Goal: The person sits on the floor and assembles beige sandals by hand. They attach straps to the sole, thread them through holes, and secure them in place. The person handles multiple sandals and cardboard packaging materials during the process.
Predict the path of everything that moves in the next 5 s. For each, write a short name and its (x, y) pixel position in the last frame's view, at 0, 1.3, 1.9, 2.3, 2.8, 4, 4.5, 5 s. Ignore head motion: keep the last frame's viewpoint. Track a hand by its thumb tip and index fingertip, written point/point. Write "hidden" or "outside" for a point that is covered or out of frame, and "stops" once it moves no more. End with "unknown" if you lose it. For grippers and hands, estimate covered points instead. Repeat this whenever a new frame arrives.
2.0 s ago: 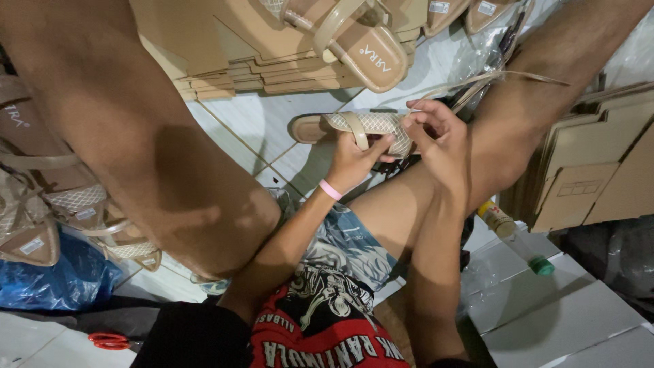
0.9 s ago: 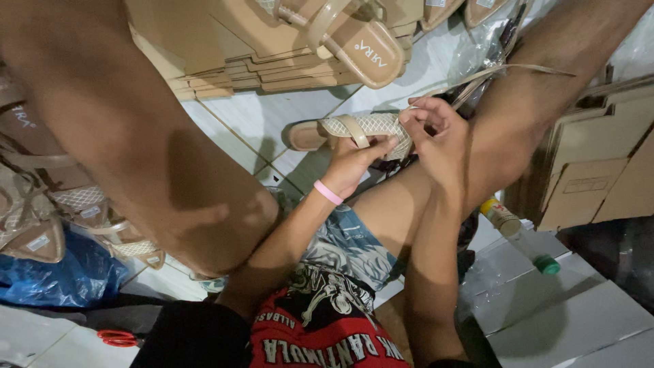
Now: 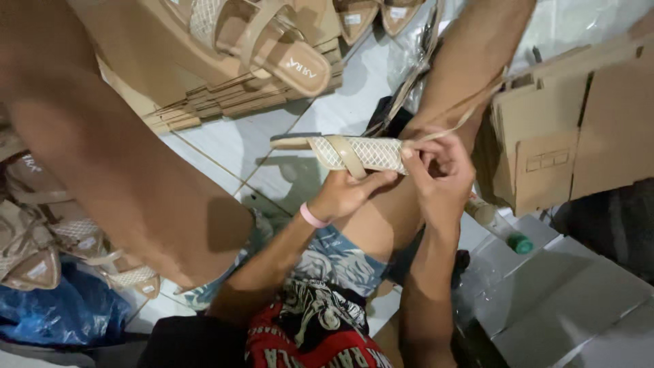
beige sandal with woven band: (360, 155) (392, 178) (392, 180) (391, 174) (393, 175) stops
thin beige strap: (472, 110) (449, 138) (449, 136) (448, 133) (454, 136) stops
left hand: (390, 175)/(394, 155) (406, 190)/(412, 190) (412, 183)/(417, 187) (410, 178)/(415, 180) (414, 185)/(418, 185) (430, 187)/(424, 187) (426, 184)/(423, 183) (422, 190)/(423, 188)
right hand: (405, 149)/(427, 130) (421, 192)/(429, 183) (420, 186)/(433, 179) (422, 190)/(436, 180) (430, 186)/(438, 183) (437, 189)/(447, 177) (439, 189)/(449, 174) (433, 188)/(439, 182)

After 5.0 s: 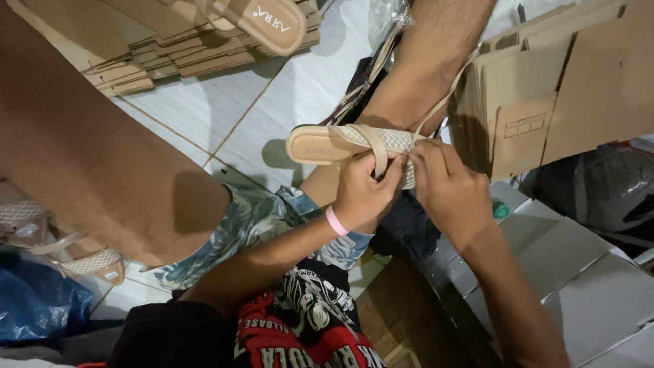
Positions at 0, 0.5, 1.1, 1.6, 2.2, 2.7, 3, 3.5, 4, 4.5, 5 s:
beige sandal with woven band: (376, 146) (378, 140) (379, 147) (379, 151) (379, 146) (378, 156) (376, 154) (373, 163) (255, 107) (253, 70) (255, 98)
thin beige strap: (439, 104) (442, 103) (441, 103) (442, 104) (440, 99) (436, 98) (434, 99) (438, 103) (323, 62) (292, 16) (314, 5)
beige sandal with woven band: (233, 7) (233, 7) (233, 7) (233, 7) (233, 7) (233, 7) (233, 7) (233, 7) (233, 7) outside outside
left hand: (402, 159)/(403, 157) (407, 153)/(409, 152) (412, 157)/(412, 155) (412, 155)/(410, 156) (406, 159)/(413, 156) (406, 161)/(410, 155) (407, 158)/(410, 152) (397, 164)/(398, 167) (278, 116)/(282, 114) (273, 75)/(280, 79) (272, 88)/(252, 97)
right hand: (414, 156)/(419, 150) (417, 156)/(429, 151) (419, 156)/(432, 144) (420, 160)/(429, 146) (423, 148)/(423, 144) (425, 157)/(422, 149) (425, 159)/(421, 151) (408, 190)/(403, 180) (377, 68)/(391, 42) (335, 18)/outside (323, 53)/(324, 41)

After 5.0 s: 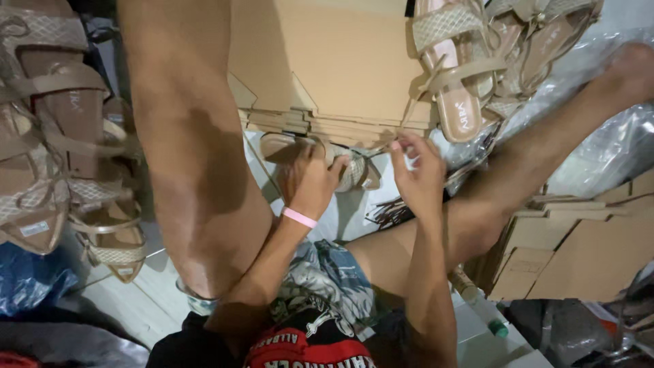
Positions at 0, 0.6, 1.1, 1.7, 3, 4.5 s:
beige sandal with woven band: (329, 159) (342, 169) (377, 159) (392, 125) (391, 126) (398, 131)
thin beige strap: (407, 114) (388, 119) (392, 132) (442, 161) (398, 145) (378, 144)
left hand: (348, 159)/(325, 157) (342, 174)/(351, 171) (365, 154)/(374, 149) (383, 133)/(386, 125) (388, 137)/(389, 134) (387, 124)/(391, 118)
right hand: (398, 150)/(402, 141) (368, 154)/(363, 148) (404, 144)/(406, 138) (489, 188)/(468, 177) (404, 154)/(398, 155) (378, 158)/(376, 156)

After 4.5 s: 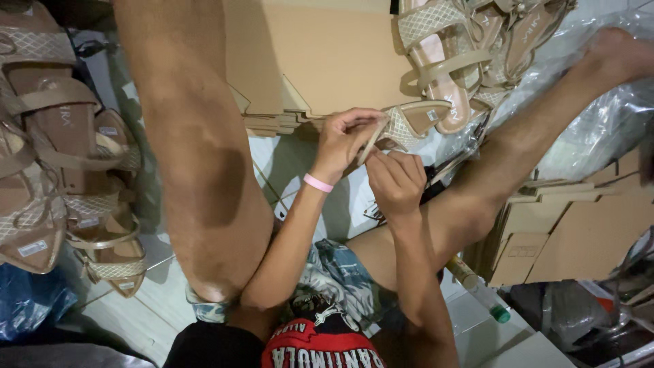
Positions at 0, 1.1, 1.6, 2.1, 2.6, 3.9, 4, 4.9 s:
beige sandal with woven band: (390, 127) (387, 127) (387, 130) (395, 137) (398, 144) (377, 133) (377, 134) (381, 153)
thin beige strap: (372, 141) (397, 127) (409, 129) (429, 176) (414, 152) (384, 139) (387, 142) (385, 160)
left hand: (380, 121)/(383, 114) (382, 120)/(385, 114) (379, 120)/(382, 117) (389, 135)/(388, 133) (402, 159)/(399, 138) (372, 122)/(370, 121) (373, 123)/(370, 123) (381, 142)/(378, 142)
right hand: (373, 155)/(371, 153) (389, 130)/(395, 118) (431, 144)/(435, 138) (470, 210)/(474, 210) (416, 170)/(429, 154) (385, 151)/(392, 149) (381, 154)/(395, 145) (390, 167)/(384, 168)

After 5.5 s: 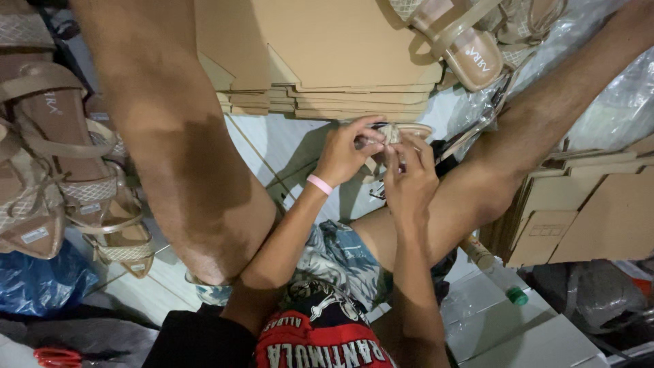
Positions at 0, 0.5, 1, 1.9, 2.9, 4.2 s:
beige sandal with woven band: (380, 138) (371, 145) (364, 149) (365, 160) (362, 161) (362, 168)
thin beige strap: (388, 141) (379, 150) (366, 153) (365, 163) stops
left hand: (380, 145)/(381, 118) (373, 156)/(371, 128) (361, 150)/(355, 131) (359, 143)/(357, 144) (355, 168)/(354, 158) (356, 161)/(354, 159)
right hand: (391, 148)/(395, 145) (380, 158)/(380, 158) (370, 165)/(374, 162) (372, 176)/(371, 174) (365, 169)/(370, 163) (370, 176)/(369, 172)

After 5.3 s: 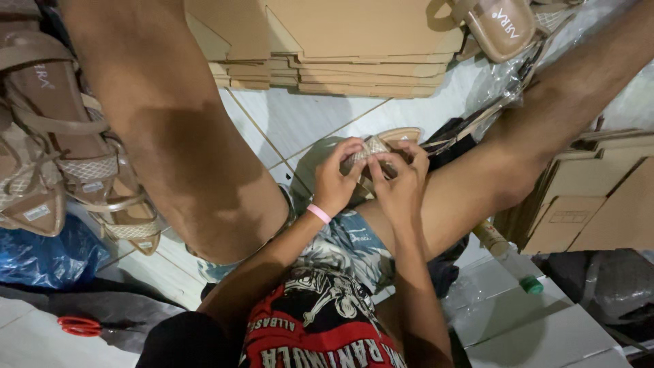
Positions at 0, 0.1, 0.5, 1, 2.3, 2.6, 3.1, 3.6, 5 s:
beige sandal with woven band: (368, 151) (367, 151) (370, 147) (360, 105) (363, 102) (365, 105) (357, 111) (363, 117) (377, 102)
thin beige strap: (368, 151) (367, 150) (373, 148) (378, 108) (365, 104) (364, 108) (364, 116) (375, 125) (391, 118)
left hand: (364, 161)/(355, 138) (364, 163)/(351, 138) (367, 158)/(361, 138) (369, 117)/(371, 99) (359, 92)/(358, 90) (361, 93)/(361, 91) (365, 134)/(350, 88) (359, 130)/(360, 106) (374, 113)/(374, 85)
right hand: (372, 162)/(378, 158) (372, 160)/(377, 156) (376, 158)/(378, 154) (380, 118)/(375, 117) (367, 117)/(367, 119) (374, 116)/(369, 124) (366, 147)/(376, 133) (367, 150)/(378, 138) (395, 131)/(399, 124)

